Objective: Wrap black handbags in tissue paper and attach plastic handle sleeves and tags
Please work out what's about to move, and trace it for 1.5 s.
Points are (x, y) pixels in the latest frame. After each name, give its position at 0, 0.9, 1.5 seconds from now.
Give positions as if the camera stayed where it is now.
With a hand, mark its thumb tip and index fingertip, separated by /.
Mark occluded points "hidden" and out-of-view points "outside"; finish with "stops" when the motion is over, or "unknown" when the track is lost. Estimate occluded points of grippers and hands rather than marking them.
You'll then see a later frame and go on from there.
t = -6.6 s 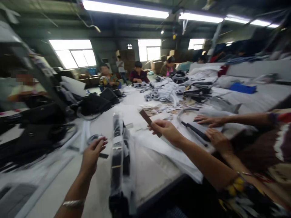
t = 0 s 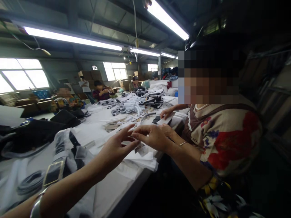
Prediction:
brown hang tag with string: (142, 150) (136, 171) (124, 181)
left hand: (140, 140)/(135, 125) (142, 148)/(144, 139) (128, 148)/(132, 148)
right hand: (133, 135)/(131, 135) (133, 143)/(131, 133) (124, 179)/(117, 163)

